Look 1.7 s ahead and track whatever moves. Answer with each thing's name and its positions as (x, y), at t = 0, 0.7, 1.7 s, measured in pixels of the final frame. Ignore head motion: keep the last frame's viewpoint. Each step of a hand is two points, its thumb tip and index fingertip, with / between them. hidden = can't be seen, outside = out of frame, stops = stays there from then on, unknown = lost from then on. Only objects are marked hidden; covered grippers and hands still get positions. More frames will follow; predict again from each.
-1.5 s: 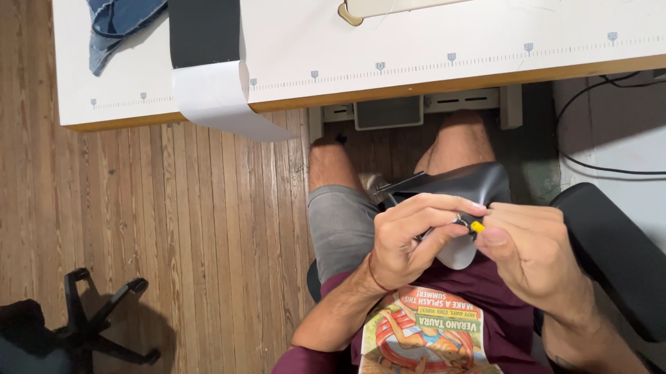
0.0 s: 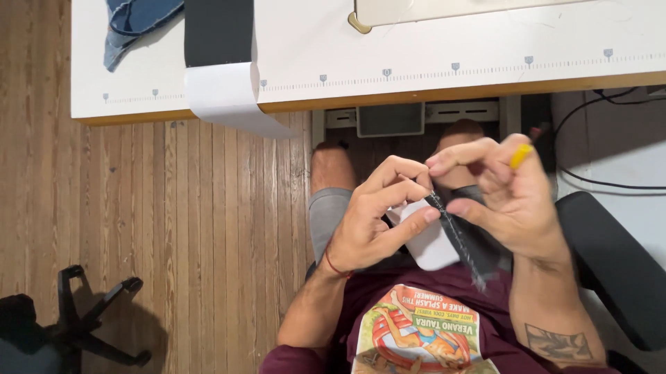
black and white fabric piece: (447, 234) (449, 232) (443, 217)
yellow seam ripper: (521, 156) (618, 145) (555, 202)
left hand: (435, 212)/(431, 203) (441, 205)/(435, 199) (432, 196)/(420, 194)
right hand: (450, 202)/(496, 176) (487, 173)/(557, 164) (460, 193)/(533, 209)

